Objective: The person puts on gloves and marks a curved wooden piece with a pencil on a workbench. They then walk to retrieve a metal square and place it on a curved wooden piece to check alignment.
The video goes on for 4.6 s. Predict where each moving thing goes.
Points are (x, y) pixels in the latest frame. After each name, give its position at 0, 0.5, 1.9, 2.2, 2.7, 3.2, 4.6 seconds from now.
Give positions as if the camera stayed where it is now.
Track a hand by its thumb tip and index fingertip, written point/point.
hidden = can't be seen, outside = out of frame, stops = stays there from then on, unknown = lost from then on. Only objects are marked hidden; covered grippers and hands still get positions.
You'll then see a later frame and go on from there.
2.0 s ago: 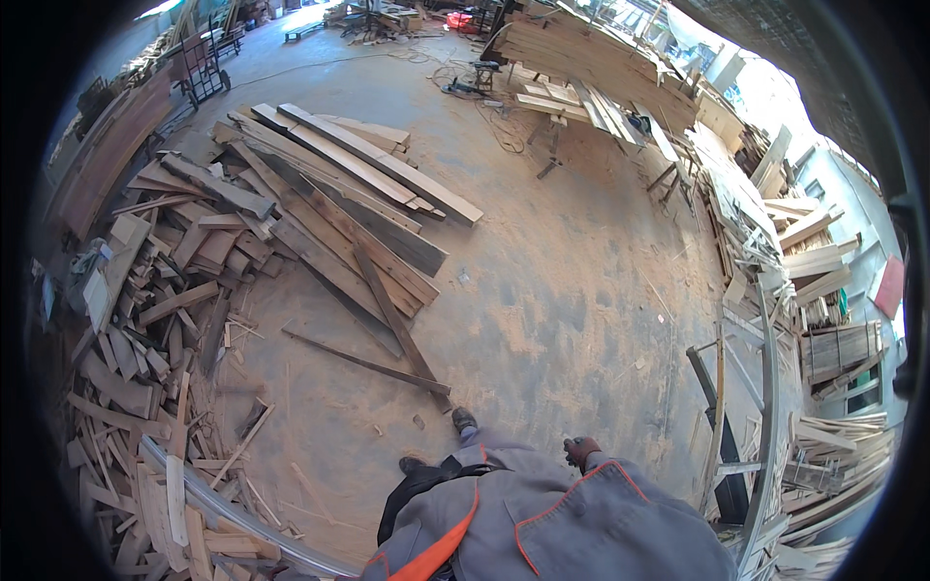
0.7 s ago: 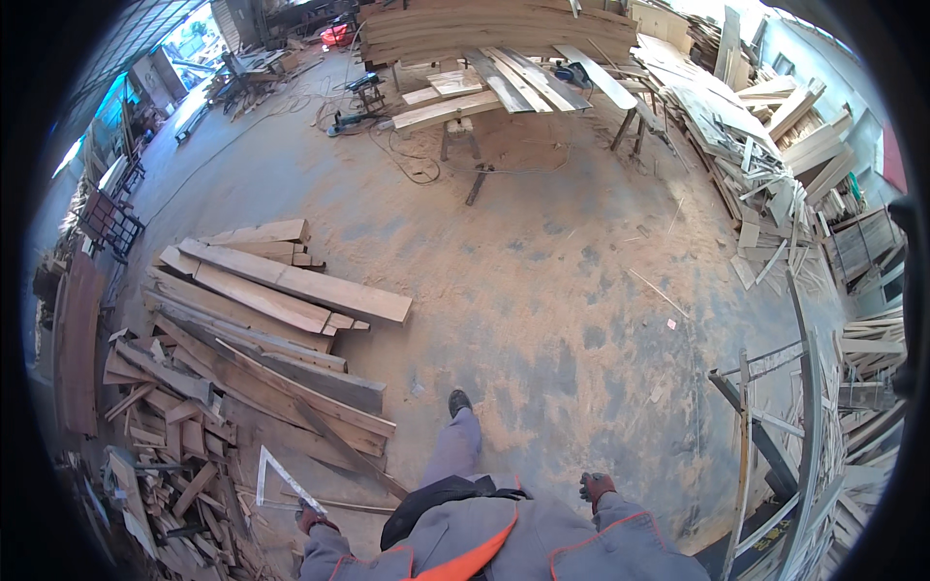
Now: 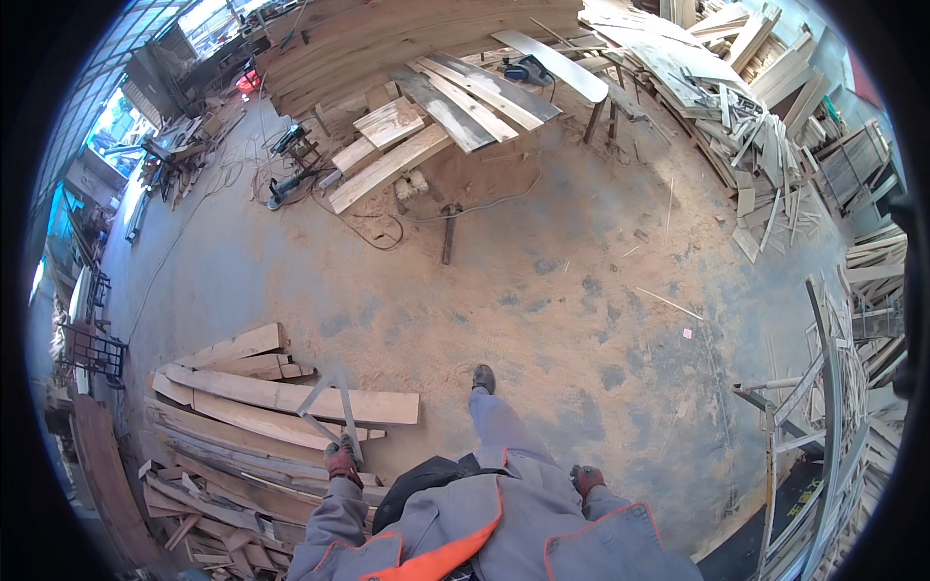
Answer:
metal triangle square: (333, 405) (316, 319) (354, 177) (376, 154) (470, 103) (489, 114) (492, 107)
long pale wooden plank: (468, 103) (468, 103) (473, 101) (473, 82) (466, 69) stops
left hand: (344, 434)/(347, 444) (325, 343)/(327, 356) (349, 181)/(343, 185) (366, 158)/(360, 160) (443, 91)/(443, 90) (477, 96)/(489, 93) (490, 90)/(496, 93)
right hand: (574, 464)/(571, 472) (541, 284)/(538, 289) (505, 152)/(506, 159) (504, 135)/(508, 133) (508, 126)/(514, 122) (515, 124)/(522, 122) (523, 129)/(531, 128)

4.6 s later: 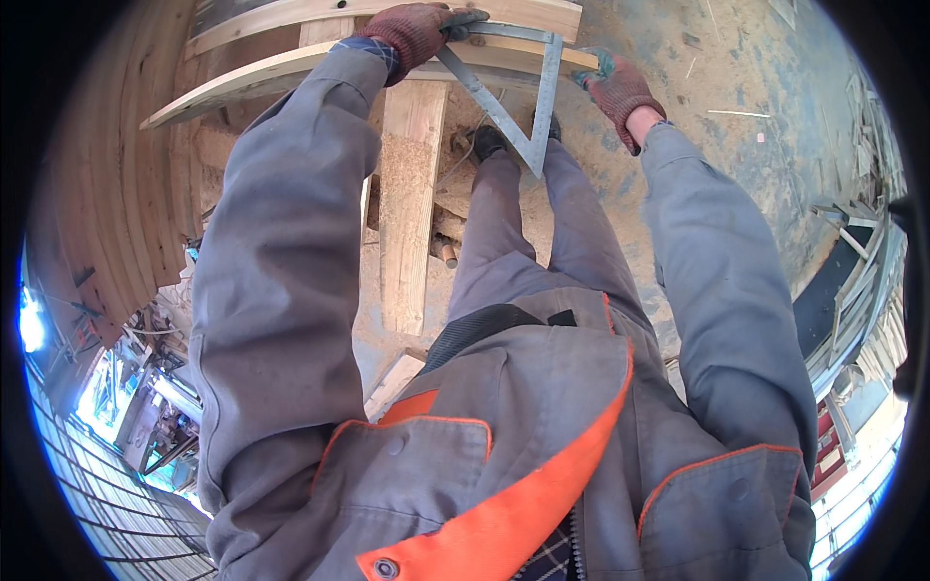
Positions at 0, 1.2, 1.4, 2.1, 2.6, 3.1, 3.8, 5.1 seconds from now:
metal triangle square: (513, 81) (514, 84) (516, 80) (515, 80) (515, 78) (516, 78) (485, 74) (509, 93)
thin green pencil: hidden hidden (635, 101) (598, 71) (605, 77) hidden hidden (634, 81)
left hand: (470, 36)/(474, 20) (455, 49)/(464, 17) (459, 46)/(468, 16) (460, 47)/(463, 23) (462, 46)/(467, 21) (463, 46)/(469, 21) (409, 64)/(420, 43) (450, 48)/(455, 38)
right hand: (586, 76)/(589, 56) (588, 76)/(592, 54) (612, 91)/(618, 71) (578, 77)/(584, 61) (582, 82)/(591, 67) (596, 73)/(601, 51) (586, 64)/(584, 42) (613, 53)/(589, 54)

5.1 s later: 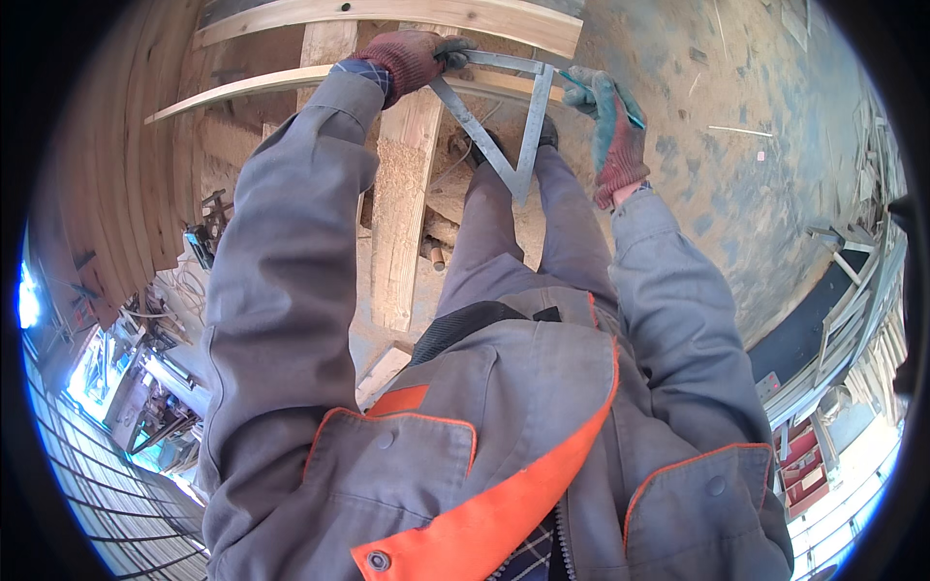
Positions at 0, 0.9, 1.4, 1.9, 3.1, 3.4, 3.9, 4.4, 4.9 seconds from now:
metal triangle square: (501, 107) (505, 102) (509, 102) (508, 103) (504, 110) (482, 103) (451, 82) (431, 164) (416, 111)
long pale wooden plank: (334, 73) (347, 59) (347, 61) (346, 61) (362, 51) (351, 57) (369, 48) (383, 51) (383, 51)
thin green pencil: (622, 106) (627, 98) (614, 106) (608, 101) (604, 138) (591, 124) (596, 113) (595, 109) (594, 103)
left hand: (446, 61)/(452, 50) (448, 68)/(460, 32) (456, 68)/(468, 34) (455, 67)/(469, 33) (449, 70)/(473, 36) (412, 74)/(423, 44) (391, 90)/(395, 68) (384, 194)/(389, 195) (399, 162)/(378, 161)
right hand: (602, 78)/(579, 76) (601, 74)/(586, 67) (597, 91)/(584, 82) (588, 86)/(577, 80) (584, 133)/(585, 130) (571, 123)/(580, 100) (573, 122)/(578, 100) (576, 89)/(561, 99) (606, 66)/(580, 87)

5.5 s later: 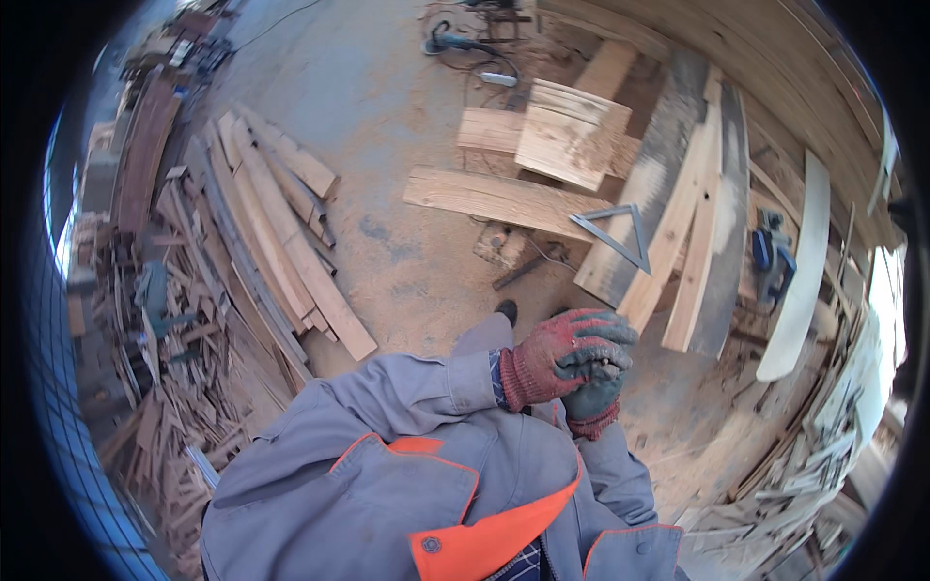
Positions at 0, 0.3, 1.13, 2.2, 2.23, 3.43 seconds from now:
thin green pencil: hidden hidden (248, 183) outside outside outside
left hand: (595, 373)/(617, 348) (414, 340)/(423, 316) (251, 190)/(254, 168) outside outside outside
right hand: (581, 348)/(569, 334) (498, 302)/(469, 310) (335, 170)/(330, 176) (391, 51)/(391, 56) (390, 47)/(393, 51) outside

